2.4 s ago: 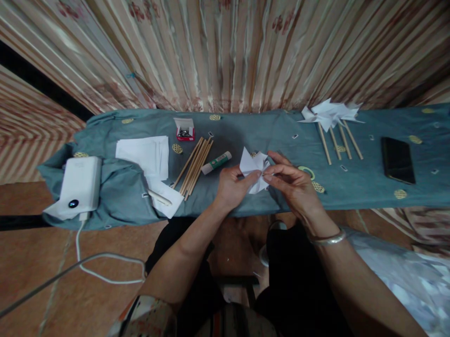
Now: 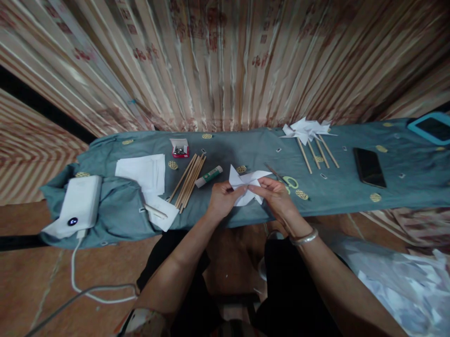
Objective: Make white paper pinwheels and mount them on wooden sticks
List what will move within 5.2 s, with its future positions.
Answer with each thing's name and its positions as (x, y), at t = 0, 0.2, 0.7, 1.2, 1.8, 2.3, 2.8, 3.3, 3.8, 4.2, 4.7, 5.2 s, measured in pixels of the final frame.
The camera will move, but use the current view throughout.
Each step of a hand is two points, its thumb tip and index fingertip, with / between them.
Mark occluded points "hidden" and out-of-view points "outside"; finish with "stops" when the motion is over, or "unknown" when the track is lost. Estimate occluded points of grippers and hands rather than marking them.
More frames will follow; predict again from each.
white paper pinwheel: (247, 185) (247, 185) (246, 183) (246, 183) (246, 185) (245, 185) (244, 183) (241, 185) (237, 185) (234, 186) (243, 177) (256, 175)
left hand: (250, 186)/(247, 187) (249, 186)/(247, 187) (244, 185)/(245, 185) (244, 184)/(244, 190) (244, 185)/(242, 194) (244, 185)/(242, 194) (245, 186)/(245, 185) (243, 189)/(241, 186) (238, 189)/(235, 185) (237, 189)/(234, 185) (214, 170)/(215, 168) (212, 178)/(212, 170)
right hand: (248, 187)/(251, 185) (247, 186)/(249, 185) (245, 185)/(248, 182) (244, 184)/(246, 181) (244, 185)/(245, 184) (244, 185)/(246, 185) (244, 184)/(246, 183) (241, 186)/(242, 186) (237, 188)/(238, 187) (235, 189)/(234, 185) (243, 179)/(243, 175) (257, 177)/(255, 172)

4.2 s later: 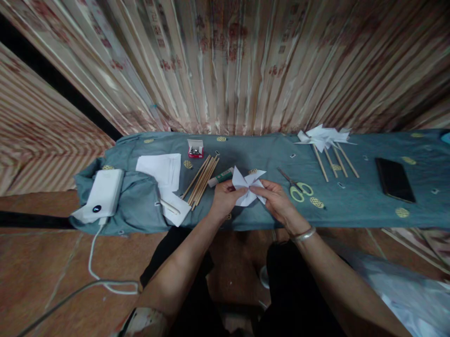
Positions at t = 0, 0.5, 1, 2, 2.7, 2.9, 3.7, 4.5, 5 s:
white paper pinwheel: (248, 186) (258, 178) (271, 177) (273, 179) (262, 205) (261, 202) (264, 205) (261, 197) (259, 194)
wooden stick: hidden hidden hidden (205, 178) (245, 200) (247, 201) (248, 204) (244, 201) hidden
green and white glue stick: (221, 177) (221, 177) (224, 172) (230, 170) stops
left hand: (251, 189)/(248, 185) (229, 170)/(229, 167) (225, 178)/(226, 170) (214, 169)/(218, 166) (251, 198)/(253, 203) (251, 200)/(254, 205) (253, 205)/(256, 209) (253, 199)/(243, 216) (252, 199)/(249, 210)
right hand: (250, 188)/(249, 185) (258, 180)/(258, 177) (272, 179)/(270, 175) (275, 182)/(274, 178) (270, 206)/(263, 200) (270, 204)/(265, 200) (273, 205)/(268, 202) (262, 197)/(264, 197) (261, 193)/(262, 193)

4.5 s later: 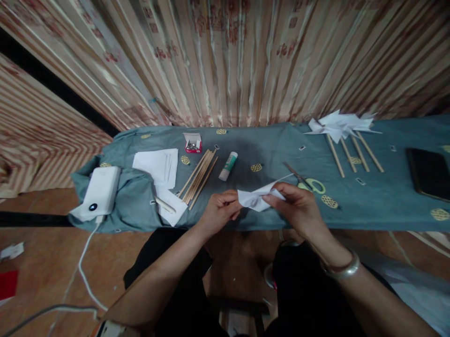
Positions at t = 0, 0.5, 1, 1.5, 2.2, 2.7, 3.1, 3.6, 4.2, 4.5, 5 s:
white paper pinwheel: (260, 198) (258, 193) (259, 190) (257, 191) (253, 190) (252, 190) (252, 188) (255, 192) stops
wooden stick: (240, 202) hidden hidden hidden hidden hidden (232, 219) (233, 228) (232, 225) hidden hidden
left hand: (251, 200)/(240, 218) (250, 199)/(247, 211) (251, 197)/(252, 205) (252, 198)/(250, 207) (249, 200)/(249, 207) (248, 200)/(247, 207) (249, 200)/(250, 207) (253, 205)/(253, 213) (248, 211)/(252, 212) stops
right hand: (261, 198)/(264, 198) (260, 193)/(262, 192) (259, 190)/(257, 184) (258, 192)/(256, 187) (253, 191)/(251, 188) (255, 189)/(254, 186) (258, 188)/(256, 186) (255, 192)/(253, 192) (252, 192)/(251, 192) stops

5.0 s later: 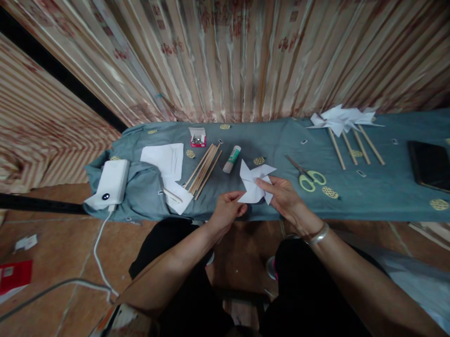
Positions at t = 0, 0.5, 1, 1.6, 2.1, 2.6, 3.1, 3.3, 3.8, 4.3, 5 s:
white paper pinwheel: (255, 182) (256, 182) (265, 172) (270, 144) (282, 136) (283, 135) (282, 136) (287, 140) (294, 141) (294, 146) (294, 141)
wooden stick: hidden hidden (246, 200) (253, 175) (263, 170) (267, 169) (267, 172) stops
small metal thumbtack: hidden hidden hidden (271, 144) (283, 136) (283, 134) (283, 134) (289, 139) (296, 140) hidden hidden
left hand: (250, 200)/(255, 201) (251, 199)/(254, 202) (257, 195)/(254, 196) (262, 172)/(257, 169) (272, 165)/(268, 161) (276, 166)/(270, 161) (275, 167)/(270, 163) (279, 170)/(272, 166) (284, 170)/(277, 166) (279, 168)/(276, 164) (278, 168)/(277, 164)
right hand: (253, 182)/(254, 182) (253, 182)/(253, 182) (266, 170)/(264, 170) (291, 143)/(287, 149) (290, 146)/(290, 152) (284, 150)/(285, 161) (288, 147)/(284, 162) (297, 144)/(291, 156) (298, 142)/(298, 145) (296, 142)/(295, 141) (297, 143)/(300, 142)

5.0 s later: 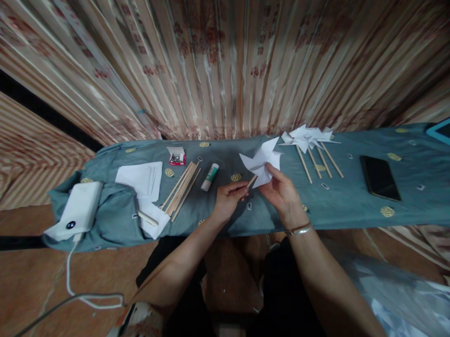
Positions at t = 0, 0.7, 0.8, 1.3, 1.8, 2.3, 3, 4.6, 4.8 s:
white paper pinwheel: (262, 163) (256, 172) (254, 174) (243, 182) (240, 183) (241, 183) stops
wooden stick: (244, 192) (235, 191) (234, 192) hidden hidden hidden (237, 189) stops
left hand: (251, 188)/(250, 184) (241, 186)/(242, 182) (241, 187)/(242, 182) (220, 170)/(238, 177) (243, 188)/(242, 184) (243, 185)/(239, 185) (238, 180)/(233, 181) (242, 185)/(240, 183) (241, 185)/(240, 184)
right hand: (265, 165)/(268, 164) (258, 173)/(260, 172) (256, 175)/(258, 174) (245, 182)/(247, 179) (241, 184)/(243, 184) (241, 184)/(244, 181) (254, 179)/(257, 179) unknown

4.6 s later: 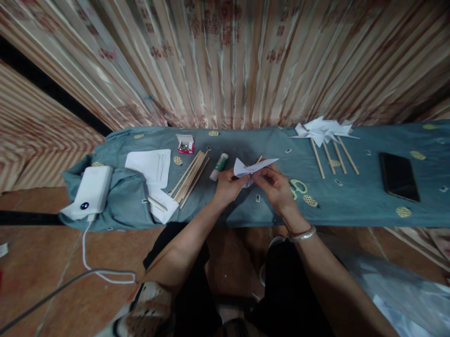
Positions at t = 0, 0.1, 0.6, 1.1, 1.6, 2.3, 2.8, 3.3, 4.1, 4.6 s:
white paper pinwheel: (252, 169) (251, 170) (250, 172) (237, 167) (243, 171) (242, 173) (241, 174) (241, 174) (232, 170) (226, 176)
left hand: (252, 176)/(251, 174) (251, 176)/(250, 175) (250, 177)/(249, 177) (243, 173)/(238, 169) (247, 178)/(244, 177) stops

